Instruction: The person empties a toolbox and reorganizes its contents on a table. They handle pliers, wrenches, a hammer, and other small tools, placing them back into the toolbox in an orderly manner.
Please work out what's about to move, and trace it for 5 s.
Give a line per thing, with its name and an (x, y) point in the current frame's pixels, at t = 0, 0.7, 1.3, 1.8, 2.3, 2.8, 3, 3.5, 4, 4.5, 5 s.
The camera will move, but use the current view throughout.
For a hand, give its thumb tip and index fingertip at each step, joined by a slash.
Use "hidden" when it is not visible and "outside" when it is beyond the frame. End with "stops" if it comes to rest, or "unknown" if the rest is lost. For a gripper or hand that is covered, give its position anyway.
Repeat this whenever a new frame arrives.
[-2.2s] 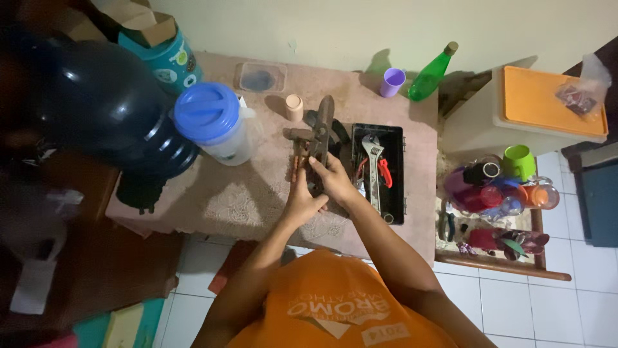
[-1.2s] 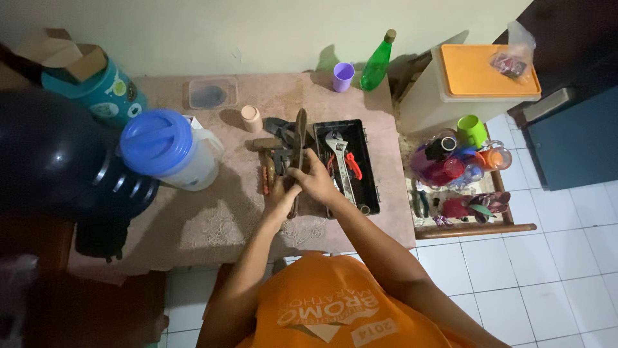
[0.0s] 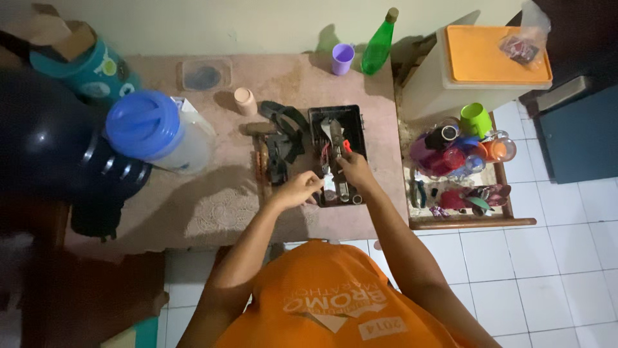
large rusty pliers: (339, 155) (332, 156) (327, 150) stops
large wooden-handled hammer: (261, 157) (262, 156) (261, 156) (251, 158) (288, 153) (298, 167) (286, 157) (292, 180) (286, 157) (287, 169) (280, 155)
left hand: (322, 181)/(319, 186) (280, 195)/(266, 181) (271, 199)/(261, 182) (260, 207)/(255, 201) (290, 210)/(292, 201) (267, 151)/(263, 135) (283, 141)/(273, 131) (273, 144)/(269, 128) (266, 144)/(271, 127) (254, 133)/(269, 124) (256, 144)/(253, 101)
right hand: (339, 160)/(337, 163) (327, 171)/(331, 165) (328, 164)/(336, 152) (302, 167)/(305, 158) (289, 130)/(282, 125) (286, 146)/(303, 103) (278, 159)/(287, 117) (278, 168)/(278, 161) (282, 161)/(292, 142) (282, 171)/(285, 169) (287, 164)/(297, 145)

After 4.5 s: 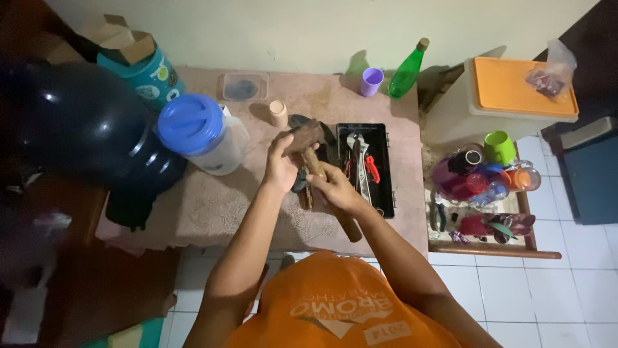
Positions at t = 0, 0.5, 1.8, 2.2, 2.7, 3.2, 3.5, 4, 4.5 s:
large wooden-handled hammer: (318, 171) (314, 157) (371, 171) stops
small black rubber strap bundle: (299, 182) (299, 182) (299, 182) (299, 182) (294, 179) (289, 168) (282, 172) (331, 159) (344, 184)
left hand: (289, 138)/(302, 131) (291, 147)/(291, 109) (315, 185)/(313, 188) (295, 195)/(288, 192) (294, 191)/(287, 185) (282, 176)/(286, 166) (268, 183)/(270, 176) (326, 185)/(325, 161) (334, 200)/(332, 190)
right hand: (310, 176)/(311, 175) (314, 170)/(325, 153) (359, 156)/(368, 148) (358, 156)/(366, 140) (327, 191)/(328, 181) (308, 199)/(312, 169) (296, 178)/(288, 180) (324, 165)/(330, 148) (344, 201)/(347, 178)

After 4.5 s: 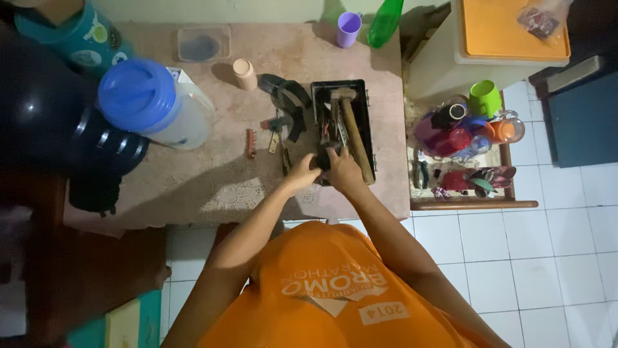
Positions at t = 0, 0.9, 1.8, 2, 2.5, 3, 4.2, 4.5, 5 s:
small orange-tipped hammer: (280, 135) (278, 138) (306, 114) (292, 120) (288, 121) (315, 106) (318, 116) (266, 145) (285, 164)
left hand: (318, 172)/(315, 159) (290, 172)/(280, 160) (308, 161)/(316, 155) (254, 135)/(270, 138) (195, 122)/(221, 115) (190, 119)/(216, 119) (206, 120)/(228, 123) (225, 117)/(237, 122) (266, 158)/(258, 146)
right hand: (327, 173)/(330, 149) (305, 170)/(309, 156) (301, 137)/(298, 142) (296, 139)/(296, 141) (298, 141)/(297, 139) (308, 129)/(300, 136) (307, 141)/(299, 144) (286, 165)/(280, 164) (294, 171)/(296, 176)

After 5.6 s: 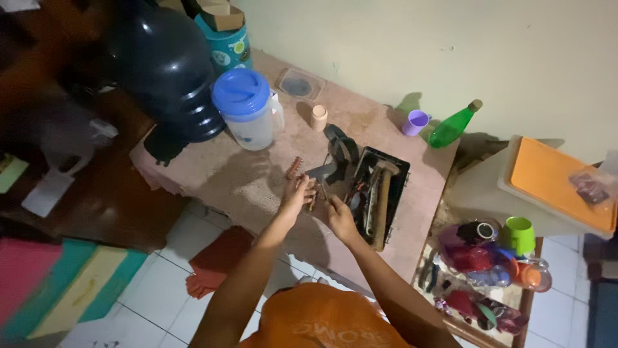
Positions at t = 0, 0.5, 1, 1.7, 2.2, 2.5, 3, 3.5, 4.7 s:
small orange-tipped hammer: (323, 184) (315, 193) (317, 202) (369, 230) (359, 228) (349, 224) (352, 223) (380, 212) (382, 190)
left hand: (306, 177)/(309, 179) (300, 178)/(307, 181) (308, 197)/(314, 206) (373, 219)/(375, 225) (359, 215)/(363, 220) (348, 211)/(353, 217) (359, 217)/(356, 220) (392, 220)/(387, 223) (353, 198)/(350, 203)
right hand: (329, 205)/(325, 205) (316, 215)/(310, 216) (319, 224)/(316, 223) (369, 252)/(368, 248) (362, 253)/(360, 245) (350, 248)/(349, 243) (355, 250)/(354, 244) (383, 240)/(388, 236) (387, 206)/(390, 202)

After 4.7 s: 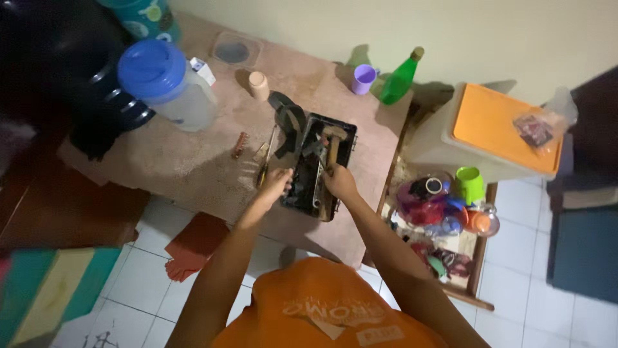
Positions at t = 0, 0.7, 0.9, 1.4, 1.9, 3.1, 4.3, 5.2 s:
yellow-handled screwdriver: (266, 164) (270, 162) (270, 160) (306, 151) (313, 162) (305, 153) (329, 154) (328, 146)
left hand: (290, 170)/(291, 175) (274, 180)/(262, 174) (274, 173)/(271, 177) (299, 179)/(302, 174) (297, 180)/(296, 184) (311, 174)/(309, 159) (301, 185)/(299, 185) (241, 166)/(234, 153)
right hand: (323, 174)/(327, 169) (313, 179)/(319, 169) (308, 181)/(314, 173) (297, 168)/(300, 163) (311, 179)/(313, 175) (297, 180)/(309, 166) (319, 178)/(324, 159) (304, 184)/(306, 168)

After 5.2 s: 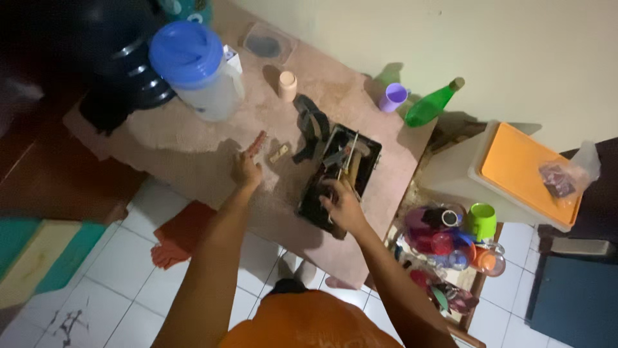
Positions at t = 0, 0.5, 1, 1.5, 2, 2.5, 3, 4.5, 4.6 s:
red screwdriver bit holder: (256, 145) (258, 143) (277, 155) (372, 217) (380, 221) (369, 217) (365, 220) (365, 226) (357, 218)
left hand: (257, 164)/(252, 148) (249, 155)/(243, 148) (276, 156)/(275, 156) (355, 217)/(353, 217) (354, 211)/(356, 219) (354, 209)/(349, 201) (358, 216)/(352, 206) (351, 208)/(350, 200) (347, 202)/(346, 193)
right hand: (321, 199)/(326, 182) (329, 211)/(326, 201) (350, 229)/(346, 220) (387, 211)/(378, 202) (392, 219)/(388, 217) (379, 225)/(375, 215) (365, 236)/(362, 226) (363, 232)/(362, 223) (363, 225)/(360, 221)

